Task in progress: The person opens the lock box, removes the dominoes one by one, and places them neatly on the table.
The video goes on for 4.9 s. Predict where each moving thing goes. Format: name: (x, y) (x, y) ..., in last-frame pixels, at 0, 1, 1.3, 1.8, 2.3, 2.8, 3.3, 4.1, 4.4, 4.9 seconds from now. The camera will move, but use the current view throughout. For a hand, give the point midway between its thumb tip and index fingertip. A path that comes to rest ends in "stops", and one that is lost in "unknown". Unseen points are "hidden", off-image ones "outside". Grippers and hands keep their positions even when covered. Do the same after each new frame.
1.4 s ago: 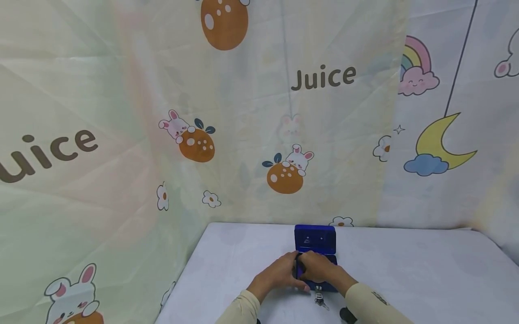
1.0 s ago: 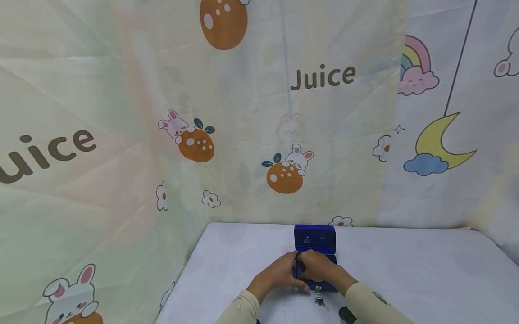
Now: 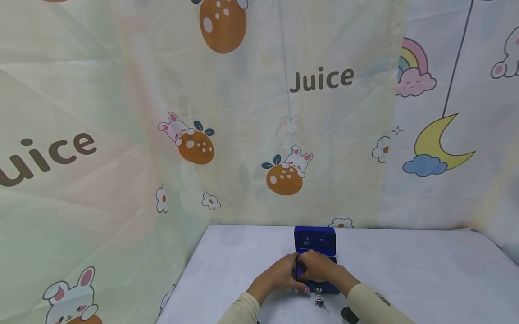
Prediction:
purple domino: (300, 270) (306, 269) (310, 268) (312, 267) (318, 268) (323, 269) (328, 269) (339, 269) (342, 270) (346, 275)
right hand: (300, 274) (307, 274) (310, 274) (314, 275) (320, 276) (326, 277) (332, 275) (343, 277) (346, 277) (349, 282)

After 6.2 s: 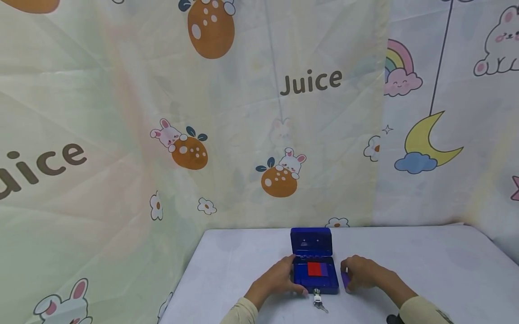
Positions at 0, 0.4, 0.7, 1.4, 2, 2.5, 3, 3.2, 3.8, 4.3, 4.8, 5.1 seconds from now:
right hand: (348, 286) (348, 286) (348, 286) (348, 286) (348, 285) (345, 277) (334, 268) (328, 266) (317, 267) (314, 268) (315, 274) (315, 277)

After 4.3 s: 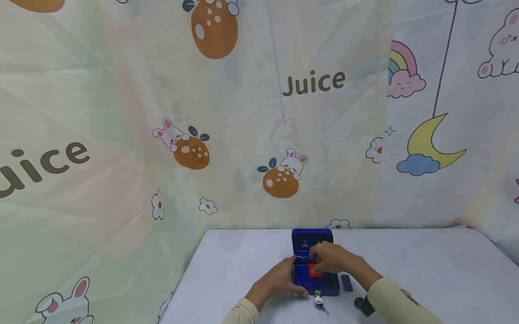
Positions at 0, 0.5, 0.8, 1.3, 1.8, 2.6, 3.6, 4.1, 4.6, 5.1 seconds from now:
red domino: (311, 270) (312, 270) (312, 270) (312, 271) (310, 272) (303, 276) (299, 276) stops
right hand: (315, 269) (316, 275) (316, 278) (316, 279) (314, 279) (305, 282) (300, 282) stops

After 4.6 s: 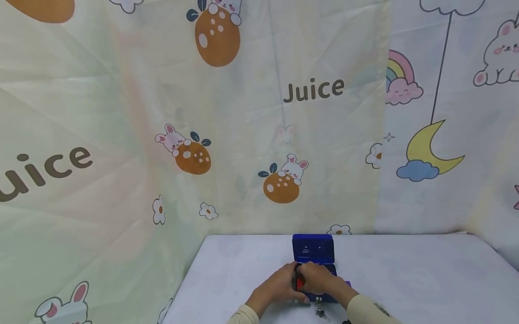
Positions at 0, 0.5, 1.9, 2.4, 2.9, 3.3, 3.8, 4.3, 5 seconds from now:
red domino: (300, 283) (299, 282) (303, 279) (305, 277) (309, 276) (312, 275) (317, 274) (324, 272) (337, 271)
right hand: (301, 289) (301, 288) (304, 285) (306, 283) (310, 282) (313, 281) (319, 279) (327, 278) (339, 279)

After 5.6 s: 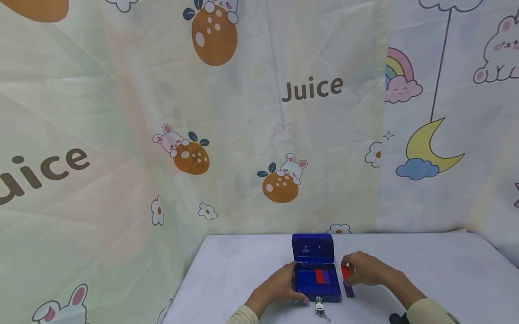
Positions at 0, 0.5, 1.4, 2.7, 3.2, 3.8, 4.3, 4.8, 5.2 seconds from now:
red domino: (346, 273) (356, 280) (357, 286) (359, 291) (359, 291) (359, 291) hidden hidden hidden
right hand: (348, 280) (358, 287) (359, 293) (349, 281) (334, 278) (329, 281) (326, 283) (325, 283) (319, 284)

